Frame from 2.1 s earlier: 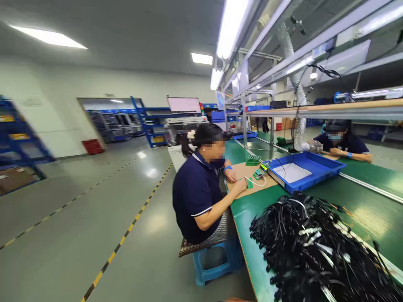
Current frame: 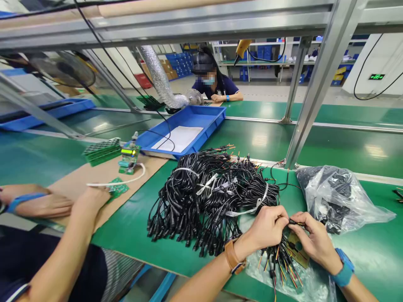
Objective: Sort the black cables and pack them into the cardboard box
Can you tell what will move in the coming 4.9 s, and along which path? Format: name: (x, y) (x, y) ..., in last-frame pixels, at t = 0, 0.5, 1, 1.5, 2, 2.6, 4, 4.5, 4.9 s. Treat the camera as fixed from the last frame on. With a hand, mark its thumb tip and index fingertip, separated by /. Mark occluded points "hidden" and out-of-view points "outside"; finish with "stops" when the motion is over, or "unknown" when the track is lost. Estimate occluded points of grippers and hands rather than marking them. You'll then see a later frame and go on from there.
black cable with stripped wire ends: hidden hidden hidden (286, 176) (304, 228) (296, 225) (294, 224) (294, 224) (305, 243)
small black cable grommet: hidden hidden hidden hidden (322, 209) (313, 228) (301, 226) (299, 226) (313, 216)
right hand: (293, 226)/(291, 225) (302, 229)/(298, 221) (322, 208)/(319, 207) (318, 207)/(317, 211) (324, 207)/(324, 209) (318, 222)/(314, 225) (306, 227)/(306, 233) (306, 226)/(306, 232) (314, 218)/(310, 212)

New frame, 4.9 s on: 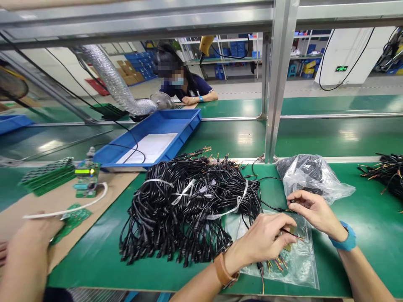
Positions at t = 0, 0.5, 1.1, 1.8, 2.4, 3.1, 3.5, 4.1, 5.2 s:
black cable with stripped wire ends: (283, 230) (275, 213) (275, 212) (277, 211) (275, 211) (272, 213) (270, 213) stops
small black cable grommet: (289, 204) (282, 210) (281, 211) (281, 211) (278, 211) (275, 214) (272, 213) stops
left hand: (295, 239)/(294, 233) (277, 214)/(280, 218) (273, 214)/(278, 219) (273, 214)/(278, 217) (272, 216)/(275, 216) (269, 214)/(270, 220) (269, 213)/(270, 221) (268, 214)/(266, 224) (267, 215)/(267, 224)
right hand: (289, 205)/(287, 201) (281, 213)/(276, 206) (280, 214)/(276, 210) (278, 214)/(275, 210) (279, 215)/(270, 208) (275, 218)/(274, 217) (274, 218)/(273, 220) (272, 220)/(272, 221) (271, 220)/(269, 221)

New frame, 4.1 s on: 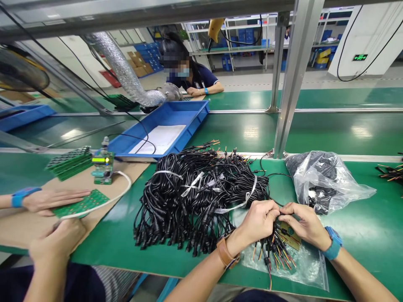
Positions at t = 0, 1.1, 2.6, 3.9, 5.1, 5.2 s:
black cable with stripped wire ends: hidden hidden hidden (278, 170) (286, 207) (285, 207)
left hand: (277, 210)/(275, 221) (276, 212)/(276, 220) (275, 212)/(276, 219) (285, 177)/(285, 175) (282, 219)/(281, 224) (279, 217)/(281, 223)
right hand: (281, 217)/(281, 218) (280, 218)/(278, 218) (280, 216)/(279, 218) (311, 192)/(314, 194) (297, 214)/(299, 218) (296, 213)/(297, 217)

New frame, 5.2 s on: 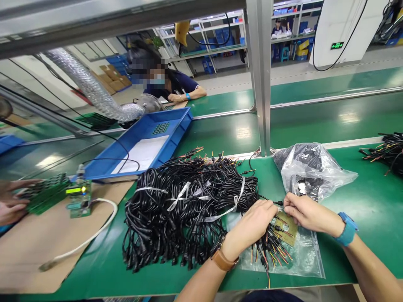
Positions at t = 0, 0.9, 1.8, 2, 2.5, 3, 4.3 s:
small black cable grommet: (281, 203) (280, 204) (281, 204) (279, 206) (288, 194) (280, 202) (279, 202)
left hand: (271, 214)/(274, 220) (273, 211)/(273, 218) (272, 210)/(273, 217) (272, 210)/(273, 217) (278, 210)/(282, 210) (273, 205)/(275, 207) (273, 205)/(274, 210)
right hand: (287, 208)/(288, 212) (283, 210)/(284, 213) (286, 205)/(288, 208) (283, 211)/(285, 214) (289, 195)/(287, 194) (282, 203)/(279, 199) (282, 204)/(279, 202)

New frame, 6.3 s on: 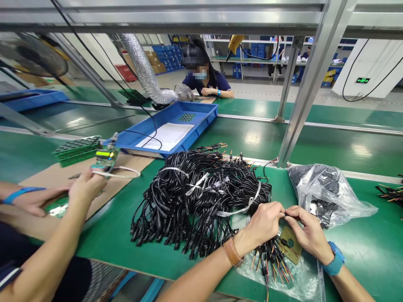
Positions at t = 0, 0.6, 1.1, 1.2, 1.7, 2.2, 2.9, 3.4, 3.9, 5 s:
left hand: (278, 213)/(280, 221) (280, 209)/(281, 214) (276, 210)/(280, 217) (276, 210)/(279, 218) (275, 211)/(279, 220) (277, 209)/(280, 214) (276, 211)/(279, 217) (278, 210)/(280, 216) (269, 221)/(275, 224) (275, 169)/(272, 167)
right hand: (287, 218)/(285, 219) (288, 215)/(287, 213) (284, 217)/(282, 218) (284, 217)/(282, 219) (284, 216)/(281, 218) (286, 216)/(285, 216) (283, 217)/(281, 216) (285, 217)/(281, 217) (313, 206)/(312, 211) (311, 208)/(307, 210)

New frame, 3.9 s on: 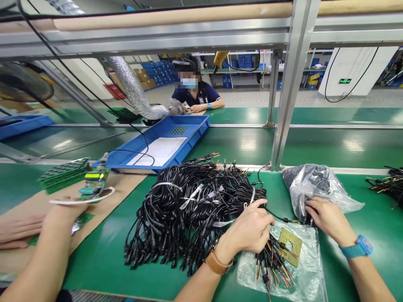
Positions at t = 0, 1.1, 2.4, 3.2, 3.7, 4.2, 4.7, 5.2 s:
black cable with stripped wire ends: hidden (264, 178) (282, 219) (284, 219) (285, 220) (283, 219) (291, 222) (291, 223)
small black cable grommet: hidden hidden (287, 218) (287, 219) (289, 219) (287, 219) (302, 209) (295, 213)
left hand: (266, 225)/(273, 228) (269, 173)/(266, 170) (280, 227)/(278, 235) (281, 227)/(280, 232) (283, 225)/(281, 231) (280, 226)/(279, 232) (287, 227)/(288, 229) (293, 229)/(292, 230)
right hand: (308, 206)/(308, 210) (307, 208)/(304, 210) (292, 226)/(294, 234) (292, 221)/(292, 232) (291, 223)/(292, 234) (289, 222)/(291, 233) (304, 208)/(302, 208) (297, 213)/(291, 209)

